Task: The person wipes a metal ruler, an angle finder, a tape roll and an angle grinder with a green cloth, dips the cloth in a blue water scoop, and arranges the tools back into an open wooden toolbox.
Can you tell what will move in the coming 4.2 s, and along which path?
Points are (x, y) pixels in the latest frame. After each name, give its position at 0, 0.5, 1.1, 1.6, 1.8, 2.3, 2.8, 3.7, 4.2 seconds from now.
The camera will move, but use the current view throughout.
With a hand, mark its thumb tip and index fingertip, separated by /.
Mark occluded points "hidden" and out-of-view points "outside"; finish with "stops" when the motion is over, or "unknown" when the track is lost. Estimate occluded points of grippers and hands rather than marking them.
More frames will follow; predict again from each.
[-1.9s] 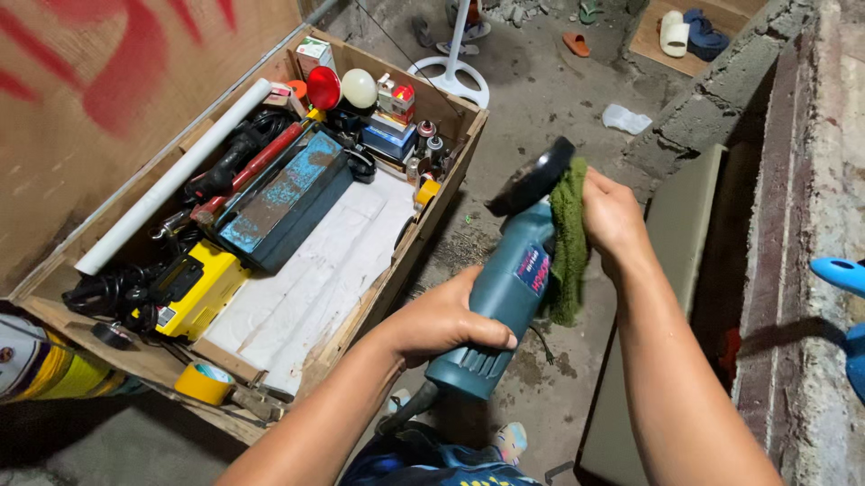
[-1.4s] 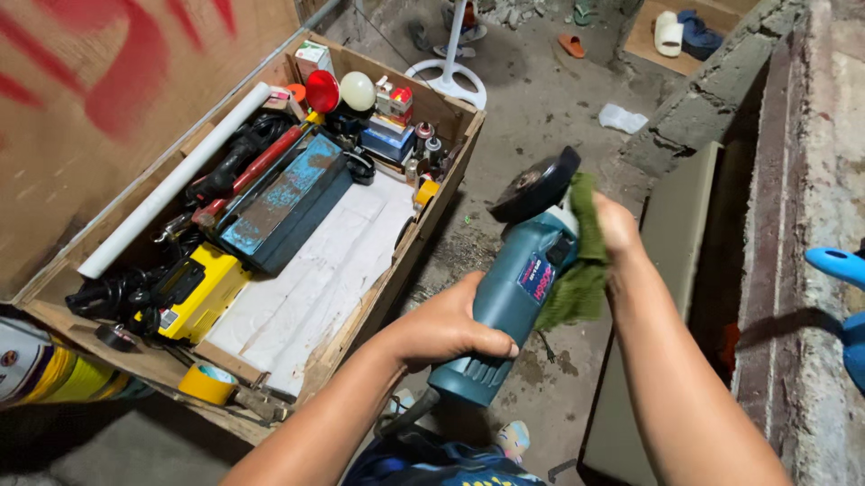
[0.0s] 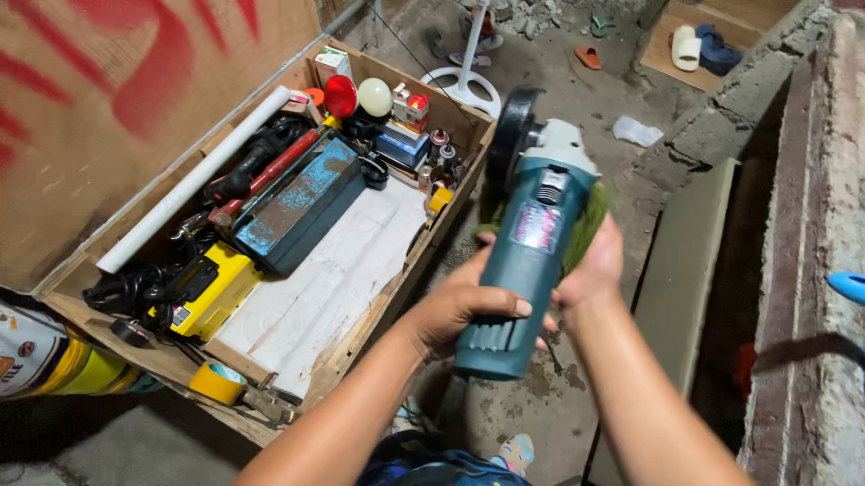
teal angle grinder: (531, 236) (533, 223) (520, 261) (512, 263) (496, 257) (488, 249) (500, 261) (495, 224) (470, 179)
green cloth: (584, 227) (592, 227) (635, 200) (606, 238) (608, 232) (542, 201) (558, 256) (519, 241) (474, 265)
left hand: (520, 312)/(536, 258) (537, 310)/(494, 232) (501, 338)/(502, 262) (501, 336)/(491, 258) (500, 328)/(490, 252) (517, 309)/(501, 251) (503, 338)/(510, 280) (470, 245)/(489, 240) (449, 192)/(478, 214)
right hand: (602, 191)/(553, 183) (631, 186)/(579, 165) (656, 163)/(619, 163) (650, 178)/(606, 184) (661, 175)/(587, 182) (558, 180)/(554, 186) (587, 193)/(511, 189) (482, 253)/(476, 177) (457, 324)/(478, 253)

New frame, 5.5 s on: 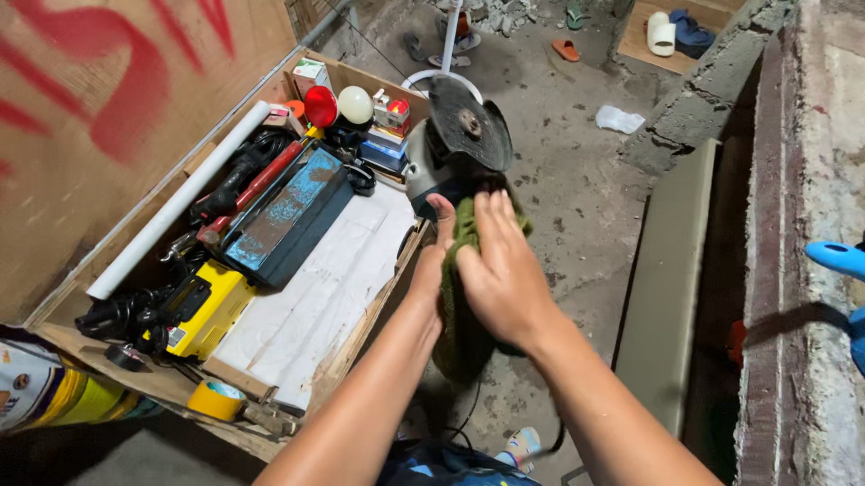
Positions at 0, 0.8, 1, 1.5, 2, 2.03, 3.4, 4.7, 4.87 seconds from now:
teal angle grinder: (457, 189) (448, 182) (444, 195) (426, 200) (409, 193) (411, 200) (398, 169) (369, 266) (383, 295)
green cloth: (468, 286) (471, 295) (475, 244) (524, 366) (559, 233) (547, 227) (561, 284) (596, 202) (566, 184)
left hand: (427, 199)/(486, 212) (422, 197)/(469, 183) (440, 190)/(459, 186) (408, 165)/(424, 169) (416, 170)/(407, 156) (419, 174)/(410, 159) (413, 155)/(377, 134) (399, 234)/(393, 254) (419, 271)/(408, 282)
right hand: (462, 244)/(481, 187) (453, 190)/(470, 151) (446, 261)/(491, 198) (551, 301)/(543, 329) (614, 216)/(566, 195) (608, 204)/(556, 186) (636, 249)/(591, 224) (630, 164)/(612, 161) (600, 129)/(582, 117)

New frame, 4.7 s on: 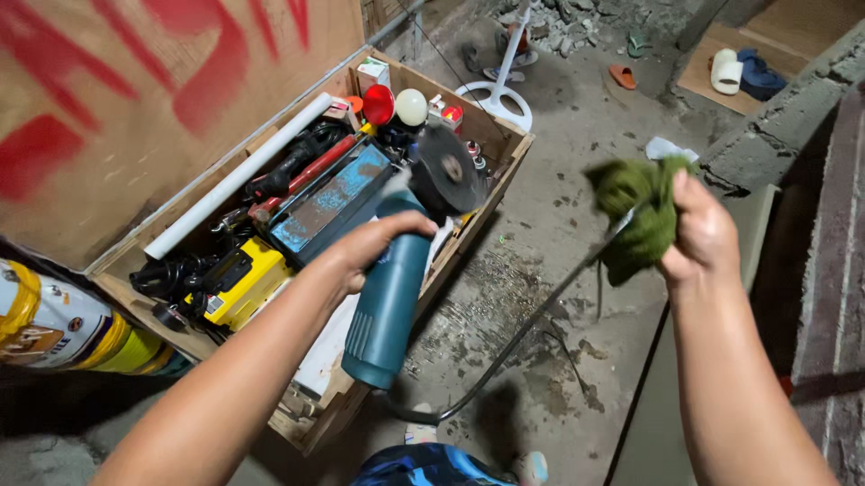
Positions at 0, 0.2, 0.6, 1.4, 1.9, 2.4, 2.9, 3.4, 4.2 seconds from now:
teal angle grinder: (400, 257) (411, 287) (437, 305) (434, 217) (409, 235) (444, 292) (428, 259) (374, 198) (437, 283)
green cloth: (638, 213) (607, 193) (580, 226) (531, 324) (557, 305) (580, 241) (522, 286) (607, 307) (559, 259)
left hand: (432, 229)/(425, 248) (449, 266)/(437, 276) (476, 304)/(465, 288) (452, 178)/(450, 200) (433, 236)/(379, 220) (453, 319)/(436, 263) (454, 249)/(445, 225) (402, 186)/(341, 175) (459, 285)/(448, 236)
right hand: (679, 176)/(659, 173) (649, 139)/(631, 125) (596, 141)/(577, 132) (517, 285)/(507, 288) (538, 278)/(549, 279) (573, 215)/(567, 220) (538, 244)/(522, 240) (583, 272)/(596, 282) (566, 212)/(544, 219)

